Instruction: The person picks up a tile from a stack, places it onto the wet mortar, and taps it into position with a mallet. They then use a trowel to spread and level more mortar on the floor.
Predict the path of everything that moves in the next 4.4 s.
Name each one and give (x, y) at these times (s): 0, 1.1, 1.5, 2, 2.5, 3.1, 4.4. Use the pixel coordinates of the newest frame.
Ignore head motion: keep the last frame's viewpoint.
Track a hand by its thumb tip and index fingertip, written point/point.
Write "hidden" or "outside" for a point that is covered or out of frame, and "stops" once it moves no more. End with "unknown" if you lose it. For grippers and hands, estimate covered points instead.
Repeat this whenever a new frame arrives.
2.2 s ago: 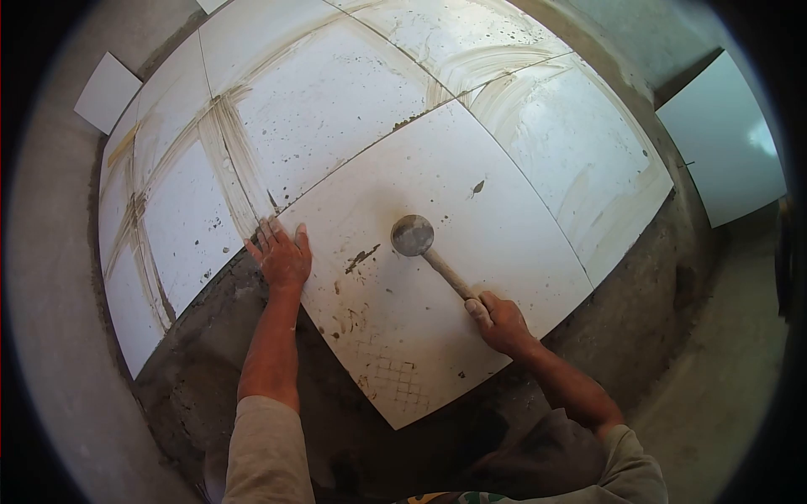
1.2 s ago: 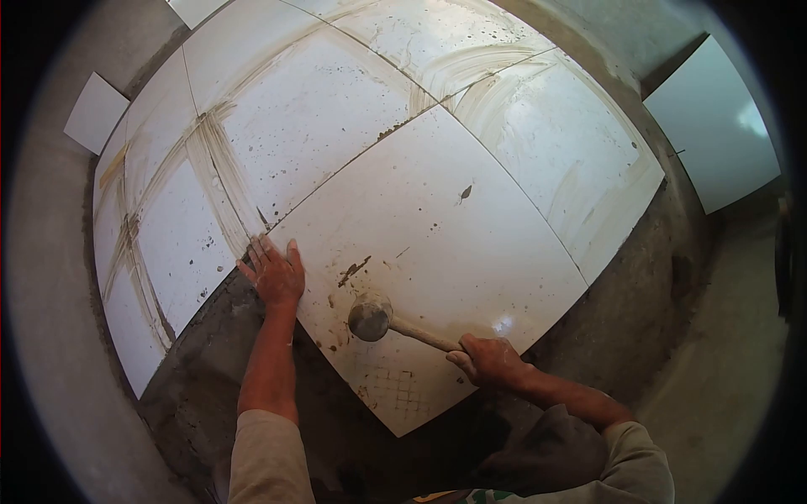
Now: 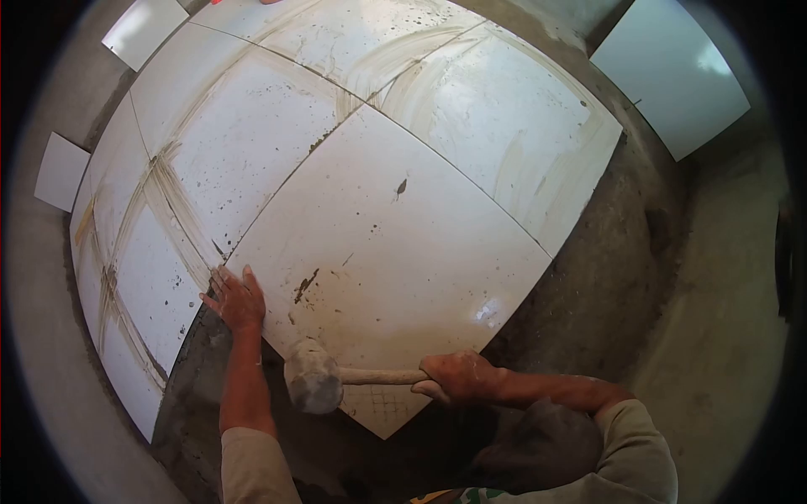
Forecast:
rubber mallet with wooden handle: (351, 377) (464, 334) (470, 322) (461, 326) (439, 306) (421, 298) (440, 262)
left hand: (247, 272)/(219, 266) (397, 316)/(376, 281) (396, 316)/(371, 284) (388, 315)/(371, 293) (394, 317)/(369, 289) (397, 311)/(363, 292) (396, 313)/(358, 286)
right hand: (416, 382)/(437, 369) (493, 370)/(498, 377) (500, 357)/(500, 360) (508, 364)/(504, 361) (487, 350)/(494, 350) (466, 338)/(473, 337) (473, 315)/(479, 324)

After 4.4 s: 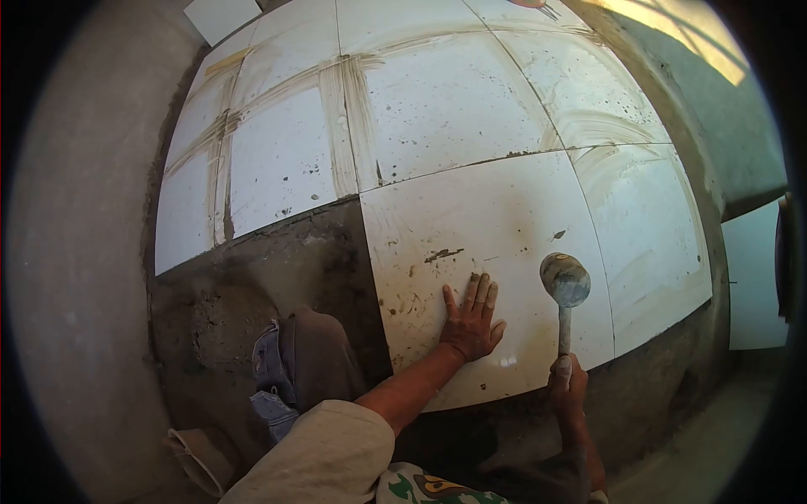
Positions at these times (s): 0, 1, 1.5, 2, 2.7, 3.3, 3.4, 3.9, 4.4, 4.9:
rubber mallet with wooden handle: (565, 309) (545, 294) (521, 255) (531, 307) (530, 330) (530, 299) (528, 296) (518, 272) stops
right hand: (565, 359)/(556, 369) (551, 345)/(549, 355) (528, 299)/(533, 300) (548, 351)/(549, 353) (549, 374)/(552, 376) (544, 359)/(548, 367) (544, 361)/(546, 366) (543, 336)/(550, 329) (571, 344)/(596, 327) (593, 341)/(622, 334)

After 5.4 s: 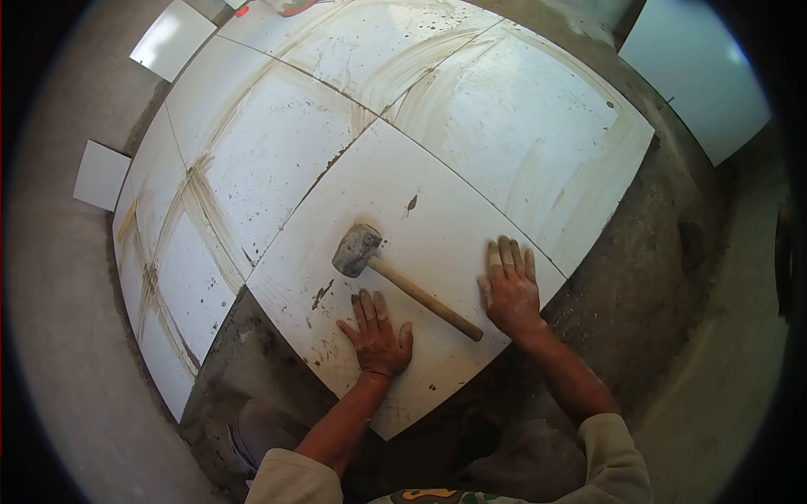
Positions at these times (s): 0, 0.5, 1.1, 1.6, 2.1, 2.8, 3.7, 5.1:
right hand: (482, 279)/(496, 244) (380, 157)/(386, 128) (383, 153)/(392, 130) (415, 196)/(417, 169) (542, 304)/(557, 280) (430, 430)/(421, 412) (426, 419)/(421, 399) (429, 426)/(425, 406)

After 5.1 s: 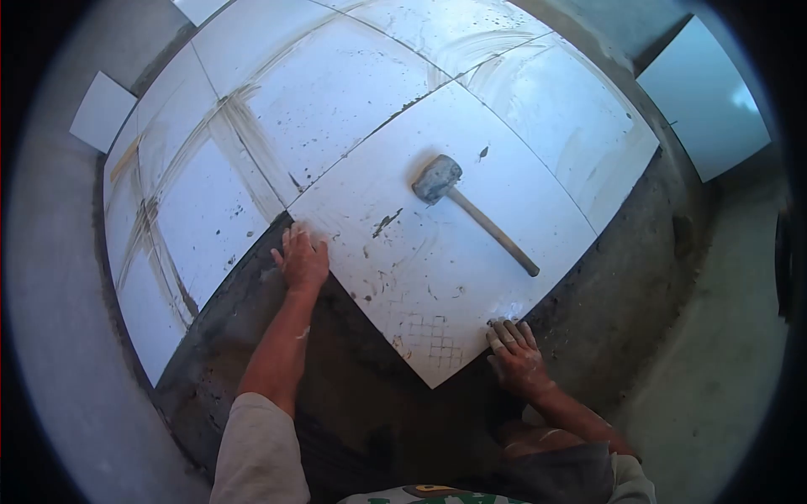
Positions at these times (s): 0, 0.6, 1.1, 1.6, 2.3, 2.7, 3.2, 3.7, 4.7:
left hand: (323, 240)/(302, 226) (317, 223)/(300, 210) (312, 217)/(293, 201) (318, 214)/(293, 203) (471, 103)/(448, 84) (466, 107)/(442, 88) (468, 105)/(447, 87) (471, 116)/(445, 99) (422, 271)/(397, 218)
right hand: (492, 360)/(492, 336) (515, 349)/(521, 321) (518, 350)/(521, 322) (529, 345)/(535, 318) (602, 334)/(609, 309) (607, 319)/(614, 296) (605, 326)/(615, 303) (603, 324)/(611, 299) (540, 347)/(550, 322)

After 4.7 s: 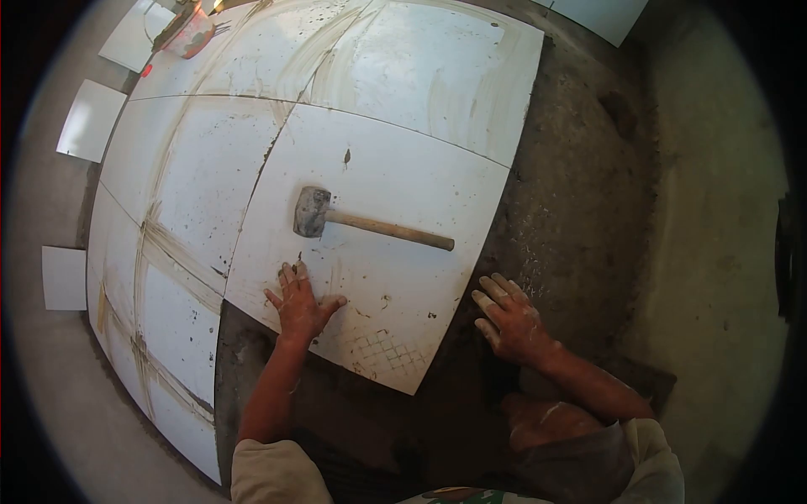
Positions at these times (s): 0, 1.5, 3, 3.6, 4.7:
left hand: (341, 299)/(296, 264) (362, 289)/(316, 249) (362, 289)/(316, 249) unknown
right hand: (481, 324)/(479, 295) (400, 256)/(393, 225) (406, 242)/(401, 219) (399, 241)/(395, 220) (409, 252)/(402, 220)

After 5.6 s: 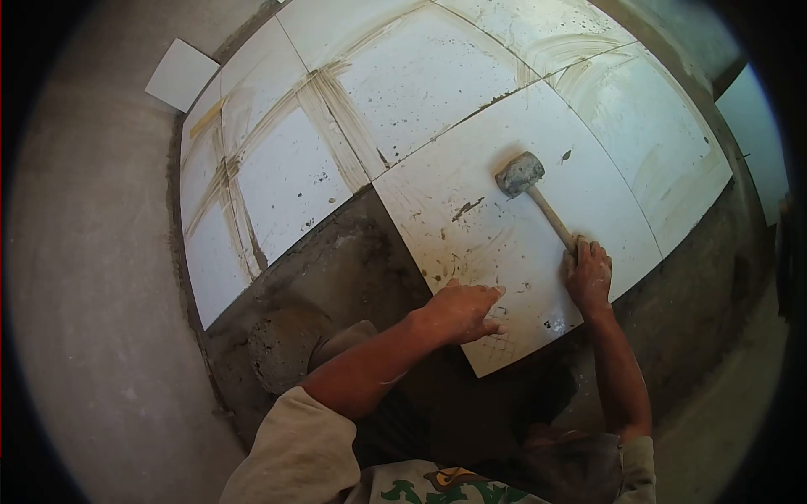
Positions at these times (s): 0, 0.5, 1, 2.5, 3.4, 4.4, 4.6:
rubber mallet with wooden handle: (541, 202) (572, 185) stops
left hand: (501, 332)/(497, 293) (493, 335)/(492, 295) (505, 322)/(498, 292) (479, 406)/(466, 393) (511, 300)/(514, 270) (489, 259)/(474, 195) (493, 258)/(473, 192)
right hand: (568, 259)/(580, 243) (580, 245)/(592, 246) (615, 257)/(627, 250) (632, 344)/(633, 346) (626, 345)/(626, 345) (615, 277)/(626, 269) (582, 243)/(598, 235)

